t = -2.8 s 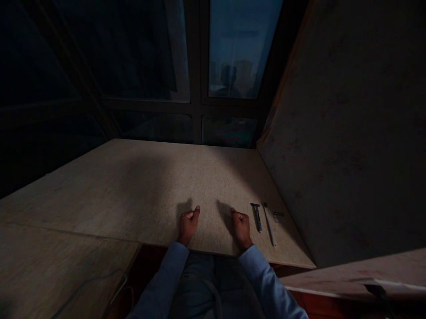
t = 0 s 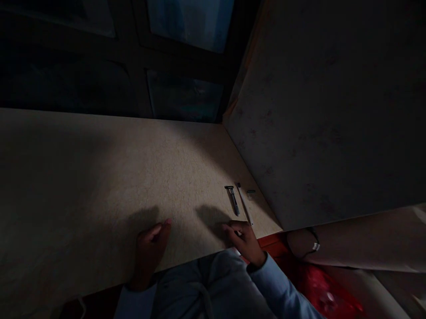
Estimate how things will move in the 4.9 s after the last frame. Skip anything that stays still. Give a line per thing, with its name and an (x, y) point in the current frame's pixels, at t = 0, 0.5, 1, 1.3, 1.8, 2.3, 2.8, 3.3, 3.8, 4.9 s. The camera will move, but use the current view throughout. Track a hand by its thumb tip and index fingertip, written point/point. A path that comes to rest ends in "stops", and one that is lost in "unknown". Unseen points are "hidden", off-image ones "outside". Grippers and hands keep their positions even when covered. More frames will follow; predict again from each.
small dark razor cartridge: (250, 191) (250, 191) (252, 191) (249, 191) (172, 210) (115, 223) (110, 223) (109, 226) (122, 206) (125, 208)
clear plastic razor cover: (252, 197) hidden hidden hidden (174, 216) (117, 231) hidden hidden hidden (110, 223)
left hand: (169, 223)/(156, 243) (170, 222)/(159, 243) (169, 221)/(158, 240) (169, 220)/(157, 241) (156, 219)/(155, 223) (101, 231)/(111, 222) (102, 226)/(115, 224) (115, 237)/(108, 221) (102, 238)/(98, 222) (107, 234)/(109, 227)
right hand: (223, 225)/(235, 240) (257, 199)/(259, 192) (253, 198)/(254, 196) (250, 199)/(252, 192) (176, 221)/(180, 204) (112, 242)/(115, 222) (114, 225)/(107, 231) (112, 223)/(109, 229) (125, 207)/(123, 211) (128, 208)/(126, 210)

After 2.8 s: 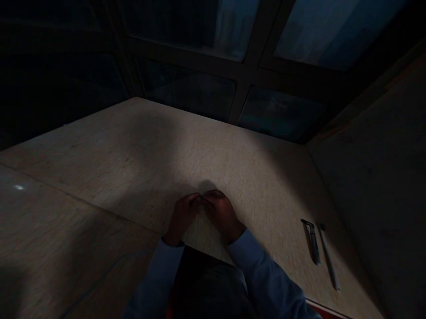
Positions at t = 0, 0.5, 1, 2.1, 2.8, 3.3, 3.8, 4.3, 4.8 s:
small dark razor cartridge: (200, 198) (198, 199) (209, 188) (208, 191) (197, 191) stops
left hand: (200, 198)/(203, 200) (199, 209)/(197, 195) (194, 206)/(192, 192) (197, 204)/(197, 200) stops
right hand: (203, 201)/(198, 202) (201, 198)/(198, 201) (212, 191)/(210, 193) (211, 192)/(208, 192) (201, 192)/(197, 194) (199, 199)/(195, 196) (203, 198)/(198, 191) (199, 201)/(197, 192) (199, 201)/(196, 195)

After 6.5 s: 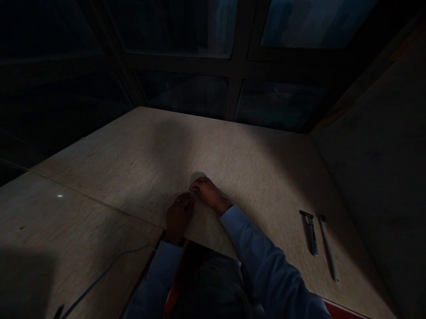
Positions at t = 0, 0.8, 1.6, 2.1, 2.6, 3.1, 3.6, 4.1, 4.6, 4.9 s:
black and silver razor: (311, 232) (311, 232) (311, 232) (311, 232) (311, 232) (311, 232) (311, 232) (288, 219) (207, 205) (203, 201)
white toothbrush: (329, 248) (329, 248) (329, 248) (329, 248) (329, 248) (329, 248) (328, 244) (325, 248) (226, 215) (211, 204)
left hand: (191, 201)/(194, 199) (192, 201)/(195, 199) (192, 201)/(195, 199) (192, 200)/(194, 199) (196, 199)/(190, 195) (195, 198)/(188, 193) (300, 234)/(290, 221) (286, 228)/(284, 226) (207, 213)/(205, 213) (204, 208)/(204, 209)
right hand: (193, 189)/(190, 191) (195, 187)/(191, 190) (195, 187)/(191, 192) (201, 185)/(198, 187) (215, 205)/(210, 206) (333, 244)/(327, 232) (324, 243)/(317, 245) (319, 246)/(315, 243) (228, 212)/(226, 213) (212, 203)/(212, 204)

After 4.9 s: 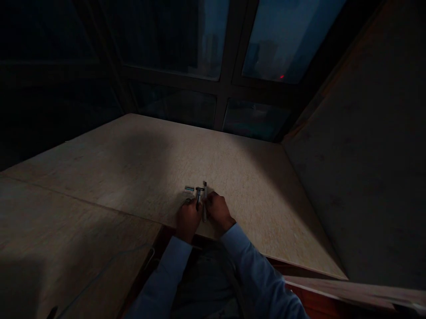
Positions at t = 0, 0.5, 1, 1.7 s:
left hand: (199, 204)/(198, 206) (197, 202)/(195, 200) (219, 210)/(220, 207) (249, 217)/(251, 217)
right hand: (206, 199)/(205, 201) (204, 203)/(203, 207) (258, 215)/(258, 228) (286, 218)/(285, 233)

